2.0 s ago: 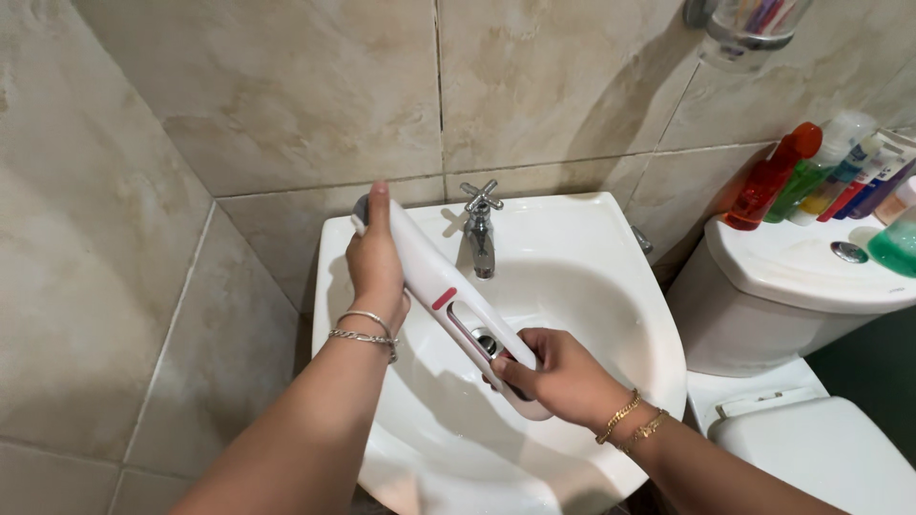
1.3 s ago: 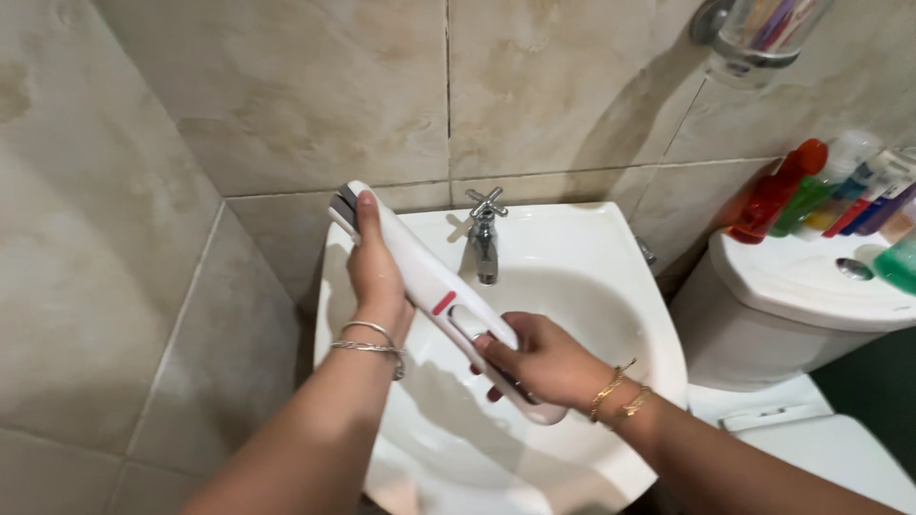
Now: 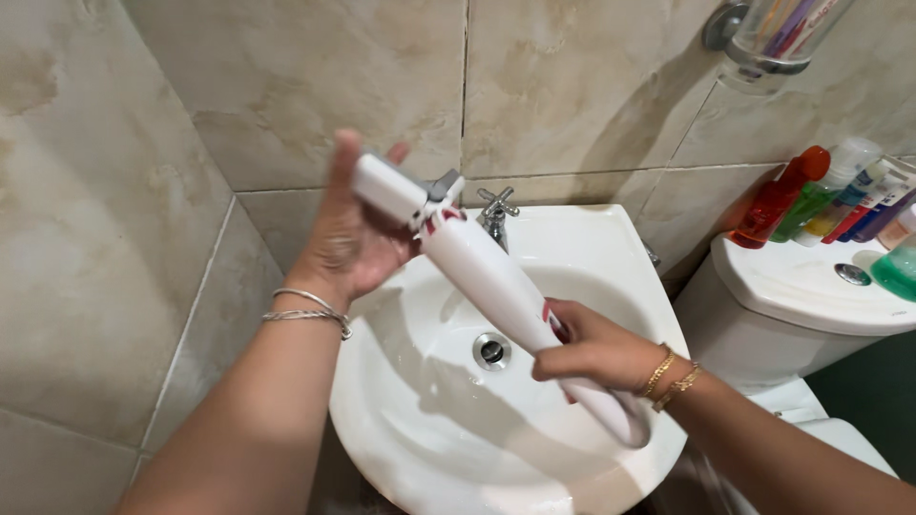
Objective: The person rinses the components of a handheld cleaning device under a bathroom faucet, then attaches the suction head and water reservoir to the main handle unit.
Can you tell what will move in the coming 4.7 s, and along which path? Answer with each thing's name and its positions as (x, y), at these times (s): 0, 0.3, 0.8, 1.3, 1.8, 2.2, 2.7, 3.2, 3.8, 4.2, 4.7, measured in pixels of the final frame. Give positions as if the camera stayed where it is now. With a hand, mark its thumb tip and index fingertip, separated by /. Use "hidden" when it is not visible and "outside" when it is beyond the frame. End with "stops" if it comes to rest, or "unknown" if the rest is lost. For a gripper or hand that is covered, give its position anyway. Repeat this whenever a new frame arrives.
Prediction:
white handheld folding sponge mop: (510, 300) (518, 304) (508, 312) (546, 357) (478, 258) (488, 274) (500, 326) (479, 317) (494, 319) (501, 320) (513, 360)
left hand: (342, 150)/(405, 161) (311, 154)/(387, 178) (375, 158)/(389, 167) (420, 156)/(444, 179) (373, 171)/(428, 221) (422, 196)/(450, 242) (514, 221)/(493, 208) (455, 238)/(452, 253) (489, 340)/(483, 301) (500, 342)/(489, 315) (522, 201)/(479, 223)
right hand: (534, 367)/(520, 338) (538, 357)/(531, 341) (528, 377)/(519, 359) (451, 275)/(476, 238) (465, 297)/(497, 261) (480, 307)/(504, 282) (505, 350)/(523, 331) (488, 345)/(502, 306) (503, 343)/(500, 303) (504, 342)/(504, 317) (525, 391)/(523, 344)

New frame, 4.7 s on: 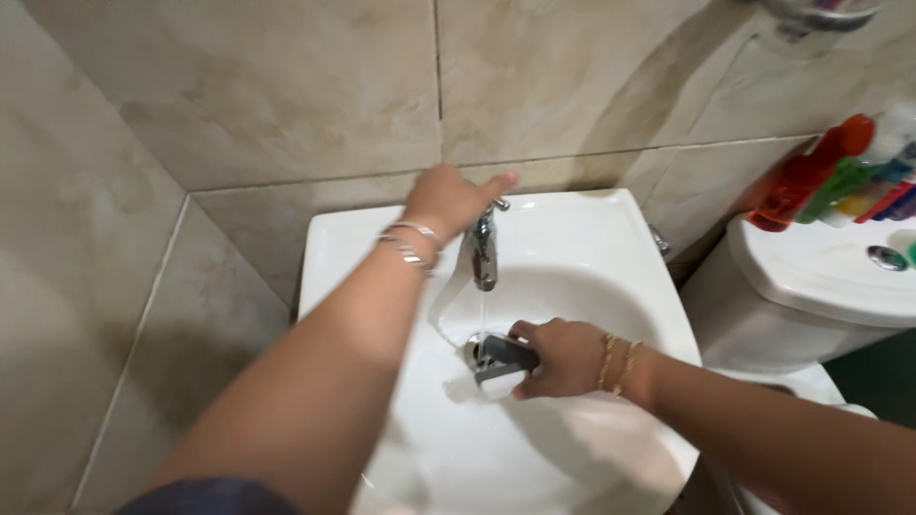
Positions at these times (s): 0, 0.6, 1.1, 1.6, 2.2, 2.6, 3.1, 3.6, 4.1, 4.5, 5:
white handheld folding sponge mop: (505, 363) (515, 342) (500, 325) (503, 330) (472, 348) (497, 343) (477, 246) (434, 227) (372, 285) (537, 327) (765, 224)
left hand: (513, 186)/(466, 211) (481, 209)/(478, 204) (502, 343)/(493, 307) (501, 335)/(484, 318) (464, 331)/(467, 334) (371, 306)/(394, 310) (348, 311)/(344, 301) (320, 330)/(270, 305) (262, 338)/(239, 324) (276, 314)/(268, 298) (462, 307)/(471, 295)
right hand: (519, 399)/(517, 345) (521, 369)/(523, 325) (510, 359)/(498, 313) (502, 358)/(497, 329) (478, 394)/(470, 326) (535, 408)/(523, 335) (530, 269)/(483, 217) (483, 231)/(430, 199) (441, 263)/(362, 266) (620, 332)/(527, 303) (837, 246)/(785, 202)

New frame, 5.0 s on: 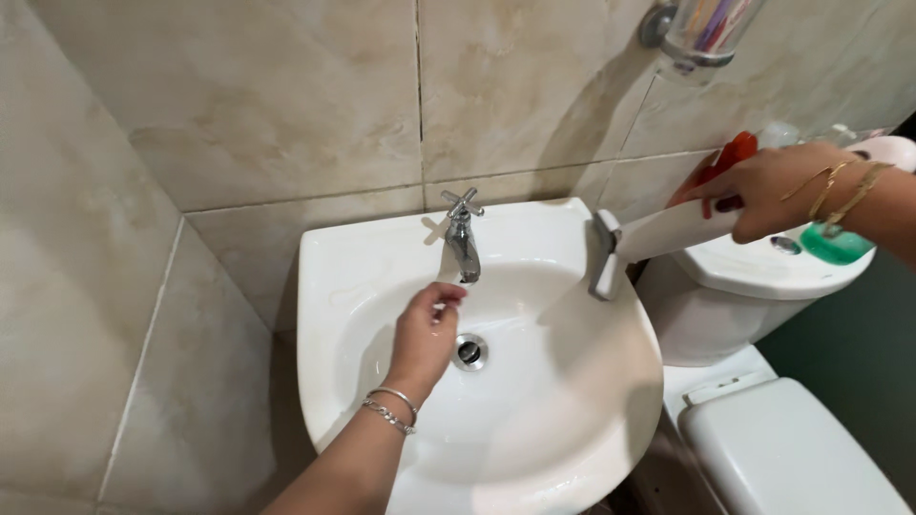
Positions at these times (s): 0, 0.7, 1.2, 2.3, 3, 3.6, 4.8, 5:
white handheld folding sponge mop: (694, 222) (698, 213) (617, 210) (569, 367) (577, 374) (592, 352) (562, 340) (573, 369)
left hand: (450, 304)/(458, 294) (551, 309)/(548, 304) (540, 321)/(548, 314) (505, 341)/(539, 356) (506, 327)/(541, 343) (528, 309)/(540, 315) (548, 304)/(547, 317) (503, 349)/(504, 360)
right hand: (747, 235)/(708, 204) (751, 219)/(688, 195) (655, 222)/(622, 205) (713, 399)/(616, 356) (678, 445)/(661, 424) (680, 417)/(680, 410) (620, 409)/(608, 352) (612, 415)/(568, 347)

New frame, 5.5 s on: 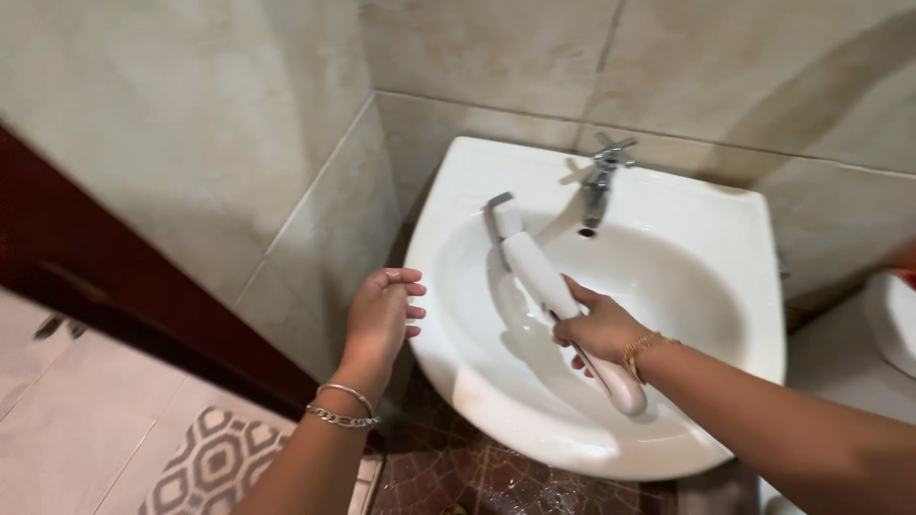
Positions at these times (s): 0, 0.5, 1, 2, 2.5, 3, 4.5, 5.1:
white handheld folding sponge mop: (551, 293) (526, 300) (585, 367) (537, 360) (774, 282) (817, 253) (616, 427) (644, 346)
left hand: (401, 296)/(416, 281) (394, 316)/(405, 306) (373, 285)/(385, 312) (386, 289)/(392, 307) (543, 277)/(533, 281) (615, 278)/(605, 285) (507, 333)/(505, 321) (611, 321)/(573, 297)
right hand: (557, 336)/(559, 277) (561, 337)/(514, 274) (659, 381)/(554, 344) (637, 349)/(518, 340) (861, 275)/(745, 255) (874, 259)/(795, 224) (697, 485)/(598, 388) (630, 395)/(672, 312)

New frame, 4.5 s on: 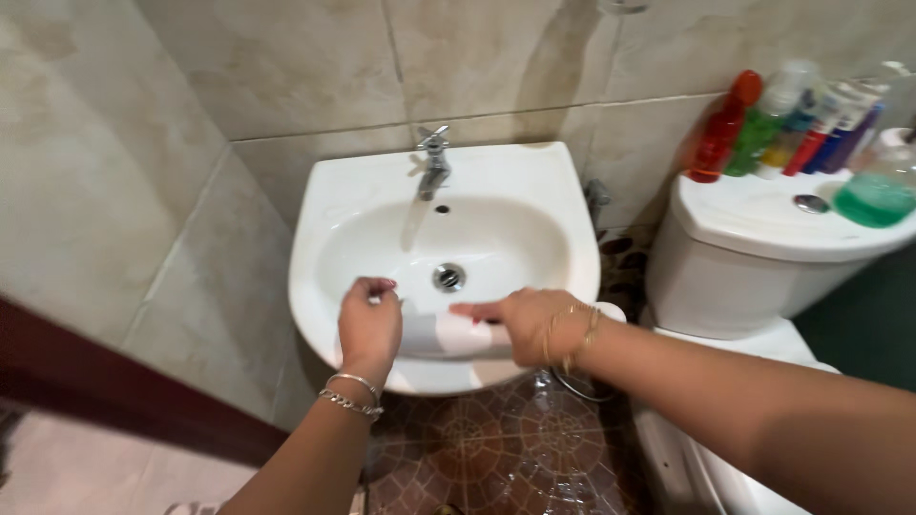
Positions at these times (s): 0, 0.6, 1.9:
white handheld folding sponge mop: (472, 333) (496, 274) (401, 248)
left hand: (389, 296)/(390, 289) (461, 261)/(443, 256) (399, 269)/(403, 275)
right hand: (533, 354)/(457, 311) (490, 313)/(514, 244) (376, 309)/(407, 277)

